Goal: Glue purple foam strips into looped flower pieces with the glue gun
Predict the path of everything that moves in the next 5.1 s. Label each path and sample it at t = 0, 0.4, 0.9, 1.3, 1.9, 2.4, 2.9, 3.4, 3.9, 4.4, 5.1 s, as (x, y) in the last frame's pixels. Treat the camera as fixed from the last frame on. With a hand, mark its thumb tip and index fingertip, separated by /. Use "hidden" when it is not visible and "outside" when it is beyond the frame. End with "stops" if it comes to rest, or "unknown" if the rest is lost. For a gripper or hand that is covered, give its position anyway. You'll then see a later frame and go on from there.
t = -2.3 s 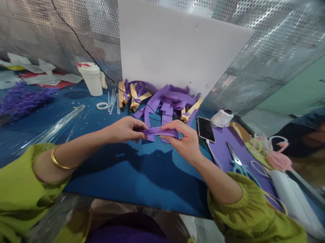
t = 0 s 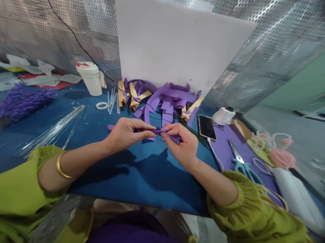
long purple foam strip: (155, 132) (155, 135) (155, 135) (156, 131) (158, 125) (159, 123) (161, 118) (161, 115) (157, 116) (154, 137) (141, 146)
left hand: (155, 132)/(155, 130) (155, 137)/(155, 135) (155, 136)/(155, 135) (153, 134)/(154, 132) (150, 126)/(148, 129) (150, 126)/(146, 128) (147, 123)/(139, 127) (137, 118)/(134, 123) (131, 112)/(125, 119) (151, 135)/(150, 137) (135, 145)/(136, 145)
right hand: (163, 134)/(167, 138) (159, 137)/(163, 142) (159, 139)/(158, 141) (162, 136)/(162, 139) (172, 126)/(173, 130) (178, 119)/(178, 121) (187, 113)/(188, 115) (188, 113)/(191, 116) (182, 117)/(184, 121) (157, 135)/(159, 140) (155, 155)/(154, 153)

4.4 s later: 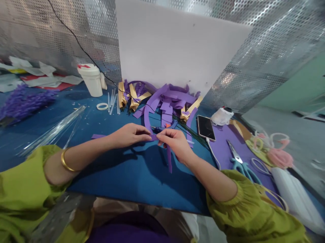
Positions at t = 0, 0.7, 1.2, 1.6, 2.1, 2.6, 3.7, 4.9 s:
long purple foam strip: (153, 137) (141, 146) (142, 146) (141, 145) (140, 144) (139, 144) (138, 143) (134, 142)
blue hot glue gun: (159, 131) (159, 131) (165, 131) (164, 133) (169, 127) (161, 138) stops
left hand: (151, 135)/(149, 137) (135, 145)/(135, 145) (133, 145)/(133, 146) (135, 146)/(134, 146) (134, 144)/(134, 145) (134, 145)/(134, 145) (132, 144)/(132, 144) (128, 141)/(127, 143)
right hand: (156, 135)/(158, 140) (155, 155)/(154, 153) (178, 129)/(166, 126) (176, 131)/(166, 129) (169, 134)/(167, 129) (160, 147)/(164, 144) stops

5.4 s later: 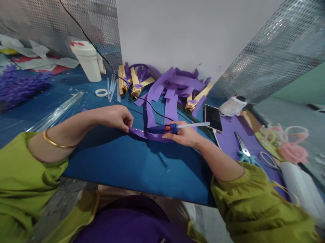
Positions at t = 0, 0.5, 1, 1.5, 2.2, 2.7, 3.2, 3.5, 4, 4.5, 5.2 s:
long purple foam strip: (134, 132) (135, 131) (135, 130) (137, 131) (137, 132) (137, 140) (147, 125) (148, 119) (149, 114) (149, 117) (151, 111)
blue hot glue gun: (164, 128) (161, 138) (163, 139) (171, 124) (181, 117) (166, 123) (166, 119) (168, 124) stops
left hand: (128, 131)/(126, 132) (129, 131)/(126, 133) (130, 129)/(128, 131) (130, 128)/(129, 130) (130, 129)/(129, 131) (129, 137)/(128, 139) (140, 126)/(138, 126) (140, 121)/(139, 122) (141, 117)/(140, 118) (144, 121)/(144, 120) (145, 115)/(146, 117)
right hand: (161, 136)/(168, 135) (164, 141)/(169, 139) (166, 144)/(171, 140) (169, 129)/(176, 135) (176, 124)/(179, 128) (181, 128)/(169, 120) (175, 120)/(170, 118) (203, 103)/(186, 99) (181, 120)/(178, 105) (175, 119)/(175, 111) (179, 113)/(180, 111)

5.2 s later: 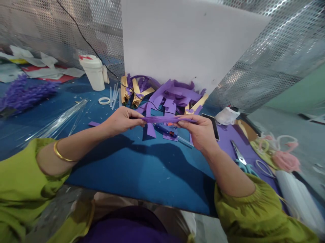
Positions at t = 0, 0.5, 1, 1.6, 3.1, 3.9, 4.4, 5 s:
long purple foam strip: (151, 119) (152, 119) (152, 119) (153, 124) (154, 127) (153, 123) (152, 121) (155, 122)
left hand: (146, 123)/(146, 125) (149, 120)/(145, 123) (148, 120)/(146, 120) (151, 127)/(149, 128) (153, 130)/(151, 130) (151, 126)/(149, 127) (148, 122)/(146, 125) (149, 126)/(142, 130)
right hand: (177, 122)/(178, 119) (177, 122)/(178, 119) (176, 123)/(177, 123) (174, 127)/(172, 128) (170, 130)/(169, 133) (180, 121)/(180, 125) (185, 117)/(186, 120) (187, 115)/(190, 118)

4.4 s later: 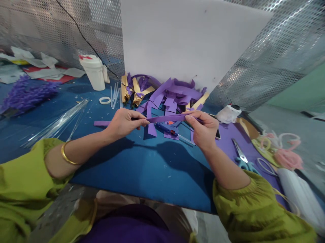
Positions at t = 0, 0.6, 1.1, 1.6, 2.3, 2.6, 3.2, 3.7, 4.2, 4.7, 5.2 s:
long purple foam strip: (153, 120) (156, 121) (155, 117) (156, 118) (154, 115) (136, 137) (148, 146) (145, 143) (148, 142) (144, 139) (143, 142)
blue hot glue gun: (167, 130) (167, 130) (167, 130) (167, 130) (167, 130) (167, 130) (167, 130) (178, 129) (191, 119) (190, 124) (171, 129)
left hand: (149, 121)/(147, 124) (149, 125)/(143, 129) (141, 125)/(136, 127) (133, 126)/(128, 128) (120, 118)/(115, 121) (109, 114)/(104, 113) (148, 147)/(145, 144) (144, 143)/(140, 142) (147, 142)/(144, 143) (141, 137)/(140, 139) (141, 142)/(139, 143)
right hand: (186, 116)/(187, 119) (188, 113)/(191, 116) (197, 111)/(201, 114) (201, 110)/(205, 114) (196, 111)/(199, 115) (172, 136)/(177, 139) (180, 126)/(171, 121) (174, 129)/(171, 125) (171, 124)/(169, 123) (179, 128)/(176, 132) (174, 137)/(175, 139)

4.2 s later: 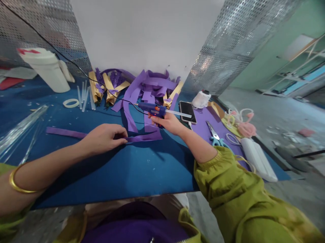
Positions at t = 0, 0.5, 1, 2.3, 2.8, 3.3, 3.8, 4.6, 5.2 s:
long purple foam strip: (129, 140) (125, 138) (124, 141) (122, 142) (121, 142) (121, 141) (119, 141) (117, 141) (114, 141)
blue hot glue gun: (152, 109) (149, 114) (143, 123) (138, 130) (139, 130) (139, 131) (140, 130) (142, 130) (143, 130)
left hand: (127, 141)/(125, 142) (120, 137)/(121, 139) (121, 141)/(120, 143) (118, 141)/(116, 143) (117, 139)/(116, 142) (117, 139)/(116, 142) (116, 139)/(115, 141) (113, 139)/(111, 141) (109, 139)/(108, 141)
right hand: (150, 118)/(148, 117) (154, 120)/(155, 124) (151, 130)/(155, 132) (144, 139)/(149, 137) (144, 139)/(151, 136) (143, 139)/(150, 137) (143, 139)/(152, 136) stops

